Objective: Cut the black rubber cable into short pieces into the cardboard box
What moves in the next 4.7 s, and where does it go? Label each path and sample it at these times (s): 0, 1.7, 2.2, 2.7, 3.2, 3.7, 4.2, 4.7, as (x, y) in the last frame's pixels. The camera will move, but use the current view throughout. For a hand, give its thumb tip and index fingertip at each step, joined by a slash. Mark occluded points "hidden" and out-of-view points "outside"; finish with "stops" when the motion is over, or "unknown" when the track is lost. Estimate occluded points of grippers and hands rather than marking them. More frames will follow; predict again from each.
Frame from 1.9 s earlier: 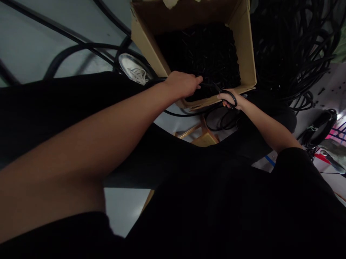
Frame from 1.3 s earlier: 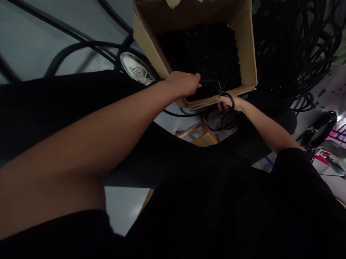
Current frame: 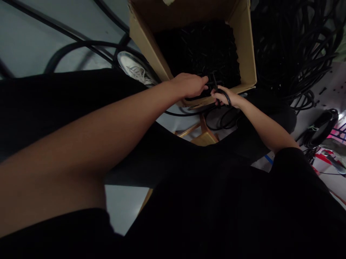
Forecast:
long black rubber cable: (209, 83) (209, 82) (208, 78) (205, 72) (208, 80) (208, 80) (206, 81) (208, 84)
left hand: (211, 93)/(206, 86) (213, 89)/(208, 86) (203, 80)/(202, 82) (202, 77)/(197, 74) (209, 88)/(203, 84) (218, 87)/(204, 86) (211, 86)/(199, 84) (213, 89)/(204, 87)
right hand: (207, 97)/(212, 94) (203, 93)/(211, 92) (209, 87)/(219, 88) (207, 88)/(215, 89) (205, 94)/(211, 91) (204, 89)/(215, 90) (204, 94)/(215, 92) (203, 98)/(210, 91)

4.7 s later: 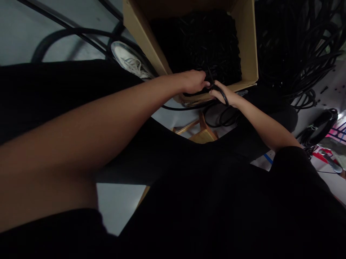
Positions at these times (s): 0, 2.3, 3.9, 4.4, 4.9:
black-handled scissors: (216, 87) (220, 87) (218, 70) stops
long black rubber cable: (208, 80) (204, 73) hidden (201, 51) (205, 50)
left hand: (213, 86)/(204, 82) (204, 80)/(199, 75) unknown
right hand: (203, 94)/(210, 87) (201, 89)/(212, 88) (217, 77)/(216, 67) (213, 77)/(213, 75) (210, 77)/(210, 75)

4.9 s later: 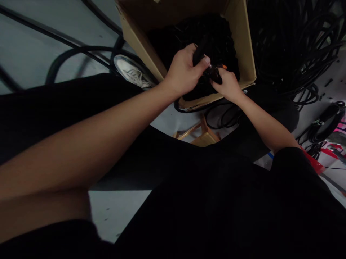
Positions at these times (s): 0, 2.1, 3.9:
black-handled scissors: (214, 73) (214, 91) (212, 80)
long black rubber cable: (198, 55) (203, 76) (200, 63)
left hand: (216, 55)/(212, 58) (207, 85)/(206, 79) (216, 59)/(210, 68)
right hand: (207, 80)/(207, 78) (201, 104)/(212, 101) (202, 92)/(208, 83)

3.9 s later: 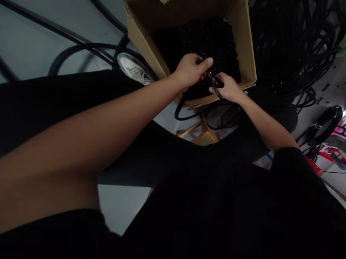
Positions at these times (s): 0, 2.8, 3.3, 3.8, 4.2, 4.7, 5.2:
black-handled scissors: (214, 81) (215, 92) (212, 96) (215, 97) (217, 95) (218, 90) (221, 94)
long black rubber cable: (203, 64) (202, 79) (198, 81) (202, 82) (204, 75) (207, 75) (211, 80)
left hand: (219, 60)/(213, 69) (203, 83)/(201, 82) (196, 79)/(195, 84) (199, 82)/(197, 84) (204, 79)/(203, 82) (205, 81)/(206, 77) (209, 86)/(208, 83)
right hand: (204, 92)/(210, 84) (200, 92)/(211, 95) (202, 98)/(210, 99) (210, 100)/(213, 101) (209, 99)/(211, 95) (210, 93)/(213, 95) (209, 94)/(215, 93)

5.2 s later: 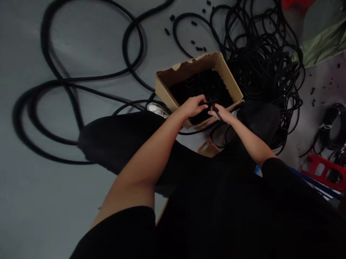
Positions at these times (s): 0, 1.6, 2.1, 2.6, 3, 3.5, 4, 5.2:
left hand: (205, 107)/(205, 105) (203, 101)/(202, 103) (206, 106)/(206, 106) (206, 105)/(206, 107) (204, 103)/(203, 96) (203, 102)/(204, 100) (204, 102)/(206, 102) (207, 107)/(207, 107)

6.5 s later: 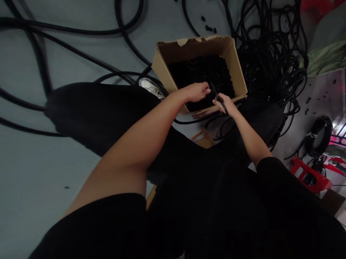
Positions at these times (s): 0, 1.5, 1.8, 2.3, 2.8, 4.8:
left hand: (209, 92)/(209, 94) (210, 95)/(209, 88) (212, 94)/(211, 87) (213, 88)/(209, 82) (215, 94)/(207, 89) unknown
right hand: (210, 101)/(216, 102) (208, 101)/(211, 98) (207, 99)/(212, 98) (208, 92)/(217, 91) (204, 96)/(217, 96) (209, 104)/(215, 104)

